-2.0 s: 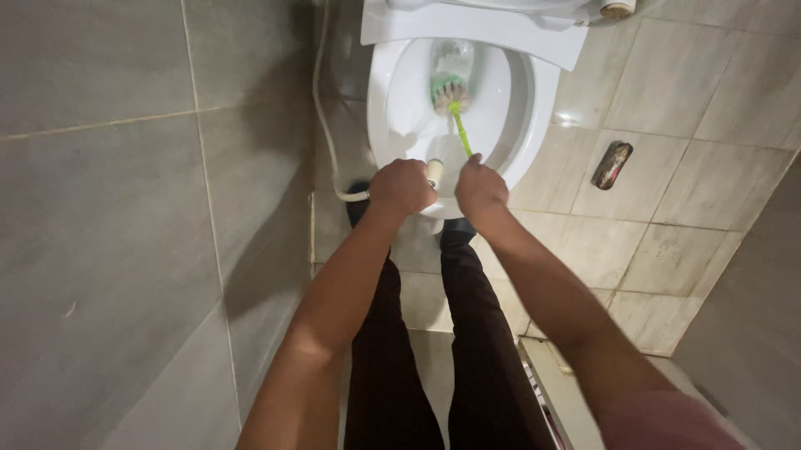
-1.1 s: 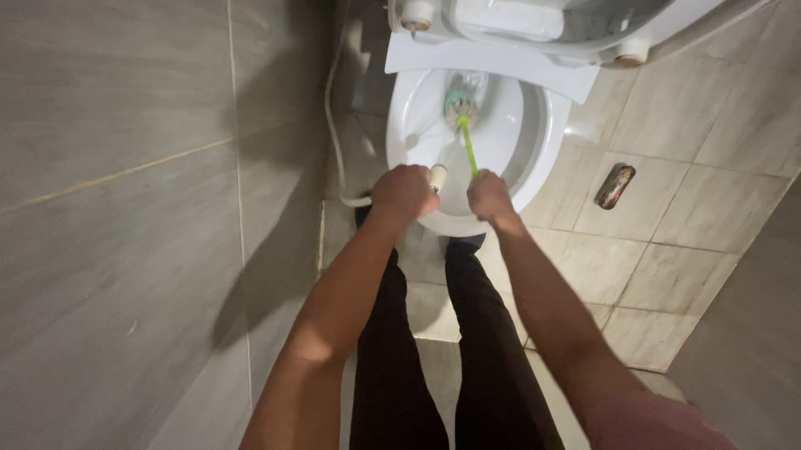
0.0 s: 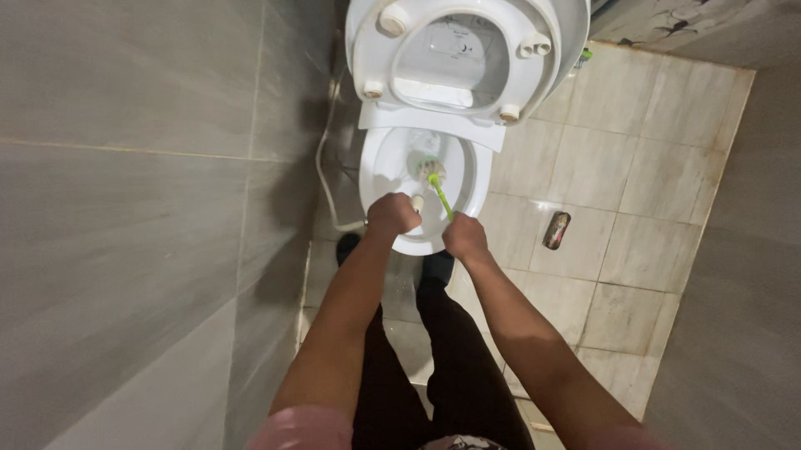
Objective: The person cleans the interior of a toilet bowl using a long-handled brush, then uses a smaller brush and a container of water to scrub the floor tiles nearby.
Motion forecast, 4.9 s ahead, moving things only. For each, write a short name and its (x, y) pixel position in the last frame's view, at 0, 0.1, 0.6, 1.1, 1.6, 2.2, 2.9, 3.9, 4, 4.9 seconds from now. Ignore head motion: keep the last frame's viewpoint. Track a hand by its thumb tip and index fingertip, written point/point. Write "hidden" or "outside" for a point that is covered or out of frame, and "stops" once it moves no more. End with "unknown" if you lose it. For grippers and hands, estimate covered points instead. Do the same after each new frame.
green long-handled toilet brush: (441, 193) (441, 192) (442, 191) (432, 196) (438, 196) (436, 188) (439, 189) (442, 179) (440, 183) (412, 195)
left hand: (412, 215)/(410, 210) (415, 214)/(412, 210) (416, 217)/(411, 214) (416, 220)/(407, 219) (409, 224)/(406, 220) (408, 221)/(405, 218) (416, 207)/(413, 204) (402, 222)/(403, 217) (398, 227)/(398, 220) (402, 225)/(396, 220)
right hand: (453, 228)/(453, 226) (454, 228)/(454, 224) (456, 226)/(458, 226) (443, 234)/(442, 222) (447, 234)/(452, 230) (445, 229)/(447, 231) (447, 227)/(450, 228) (456, 214)/(457, 211) (454, 223)/(456, 216) (432, 233)/(432, 228)

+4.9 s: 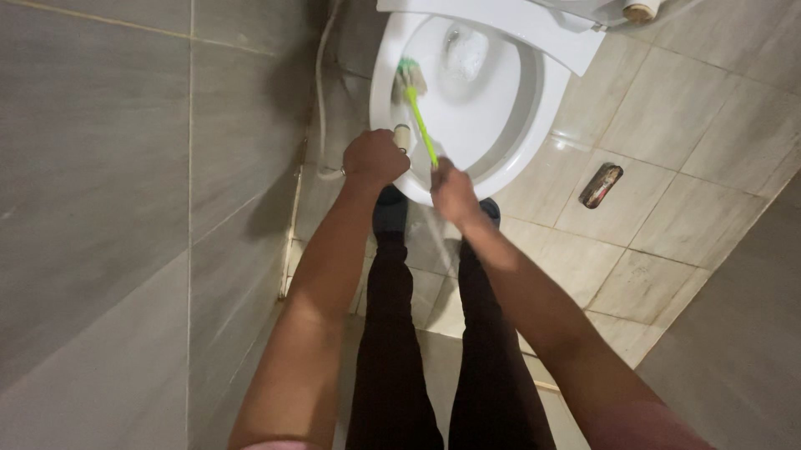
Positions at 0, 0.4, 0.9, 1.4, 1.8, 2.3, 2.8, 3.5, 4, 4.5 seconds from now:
green long-handled toilet brush: (418, 116) (417, 120) (445, 71) (447, 57) (403, 92) (412, 151) (416, 133) (424, 149) (430, 126) (432, 147)
cream handheld bidet sprayer: (400, 139) (406, 137) (420, 127) (422, 106) (414, 107) (395, 150) (402, 172) (412, 170) (416, 178) (426, 179)
left hand: (399, 156)/(392, 148) (406, 153)/(399, 143) (415, 143)/(410, 138) (419, 121)/(410, 114) (407, 126)/(402, 117) (383, 162)/(386, 150) (395, 190)/(394, 182) (416, 187)/(405, 181) (414, 197)/(406, 185) (417, 201)/(417, 190)
right hand: (436, 171)/(437, 164) (431, 172)/(433, 170) (453, 132)/(454, 127) (443, 117)/(445, 116) (417, 162)/(420, 152) (439, 197)/(442, 190) (444, 177)/(449, 173) (458, 185)/(462, 180) (459, 169)/(464, 163) (467, 182)/(469, 178)

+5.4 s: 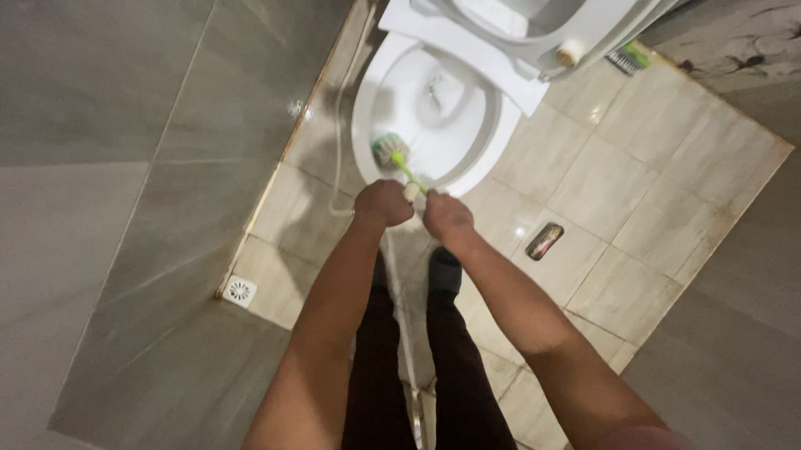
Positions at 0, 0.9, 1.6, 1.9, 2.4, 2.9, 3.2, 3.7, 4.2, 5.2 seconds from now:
green long-handled toilet brush: (408, 171) (432, 190) (428, 181) (418, 165) (420, 160) (430, 148) (434, 137) (447, 144) (475, 148) (599, 171)
cream handheld bidet sprayer: (411, 193) (409, 192) (405, 189) (395, 187) (378, 179) (372, 151) (381, 137) (406, 128) (411, 130) (539, 169)
left hand: (405, 209)/(401, 203) (405, 207)/(400, 200) (400, 204)/(394, 198) (387, 203)/(384, 197) (369, 191)/(371, 184) (358, 167)/(365, 158) (365, 156)/(373, 146) (387, 148)/(395, 135) (393, 148)/(405, 129) (524, 188)/(533, 173)
right hand: (431, 208)/(432, 202) (463, 228)/(464, 226) (449, 222)/(449, 218) (433, 202)/(434, 202) (423, 199)/(426, 200) (432, 196)/(433, 187) (435, 194)/(436, 191) (455, 200)/(455, 199) (492, 217)/(495, 211) (614, 222)/(612, 199)

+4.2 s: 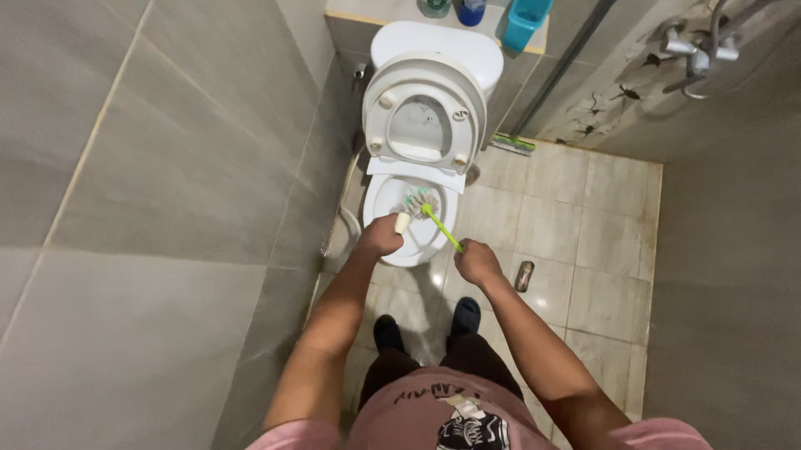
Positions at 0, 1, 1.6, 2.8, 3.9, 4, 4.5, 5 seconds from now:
green long-handled toilet brush: (438, 222) (508, 214) (529, 182) (505, 163) (489, 139) (489, 139) hidden hidden
cream handheld bidet sprayer: (402, 224) (477, 223) (511, 199) (509, 188) (422, 170) (408, 168) (343, 140) (353, 120)
left hand: (396, 235)/(399, 224) (473, 235)/(476, 226) (512, 211)/(505, 200) (511, 196)/(505, 188) (423, 183)/(418, 162) (409, 182)/(403, 167) (354, 149)/(341, 134) (358, 139)/(342, 110)
right hand: (460, 254)/(462, 252) (526, 236)/(523, 226) (543, 197)/(540, 191) (505, 167)/(514, 149) (443, 173)/(439, 155) (423, 172)/(416, 151) (353, 146)/(346, 113) (352, 110)/(345, 97)

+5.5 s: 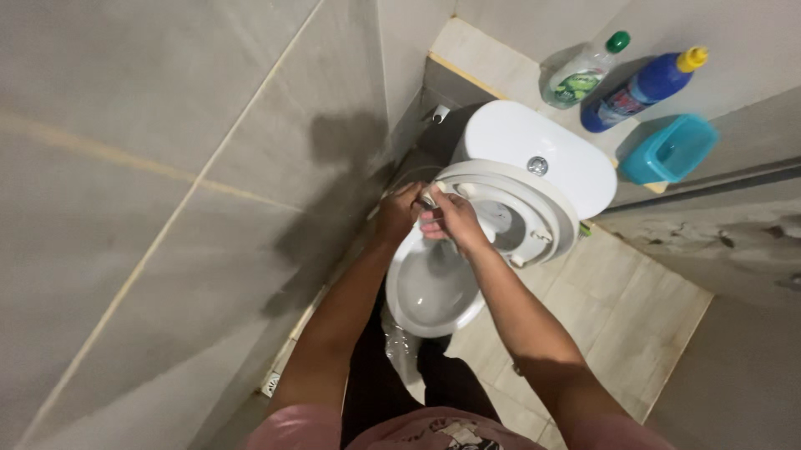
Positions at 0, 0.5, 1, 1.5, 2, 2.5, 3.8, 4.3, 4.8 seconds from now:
cream handheld bidet sprayer: (429, 198) (430, 163) (436, 150) (437, 145) (438, 136) (437, 133) (441, 122) stops
left hand: (420, 201)/(423, 184) (416, 173)/(423, 155) (415, 157)/(416, 153) (417, 153)/(420, 148) (418, 156)/(420, 148) (419, 155)/(419, 148) (488, 259)/(490, 239) (487, 314)/(490, 294) (533, 331)/(540, 306)
right hand: (435, 190)/(430, 199) (424, 165)/(425, 163) (430, 154)/(439, 150) (432, 149)/(441, 147) (434, 139)/(438, 137) (434, 140)/(450, 141) (550, 279)/(564, 262) (584, 338)/(599, 324) (606, 361)/(624, 349)

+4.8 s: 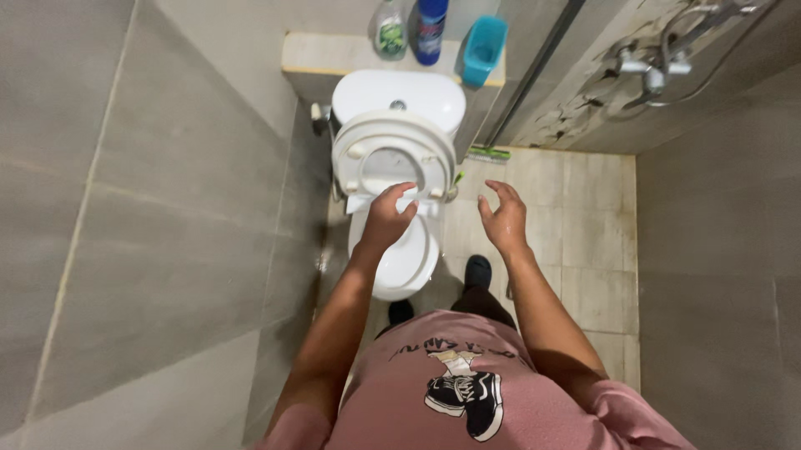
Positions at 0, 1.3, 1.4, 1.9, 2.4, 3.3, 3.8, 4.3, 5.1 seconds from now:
turquoise plastic container: (483, 50) (484, 49) (487, 50) (547, 81) (588, 183) (664, 273) (636, 285) (567, 268) (529, 260)
small hand scrub brush: (509, 291) (509, 291) (509, 291) (509, 291) (509, 291) (509, 291) (509, 291) (509, 291) (529, 282)
left hand: (416, 203)/(414, 184) (504, 66)/(468, 45) (502, 72)/(469, 47) (541, 101)/(541, 60) (580, 193)/(599, 149) (664, 290)/(686, 252) (636, 298)/(642, 259) (566, 276)/(566, 248) (524, 269)/(526, 248)
right hand: (481, 198)/(488, 182) (527, 83)/(528, 68) (528, 85)/(530, 71) (563, 107)/(591, 50) (588, 208)/(614, 169) (672, 291)/(694, 259) (644, 299)/(655, 267) (571, 290)/(578, 277) (525, 289)/(537, 280)

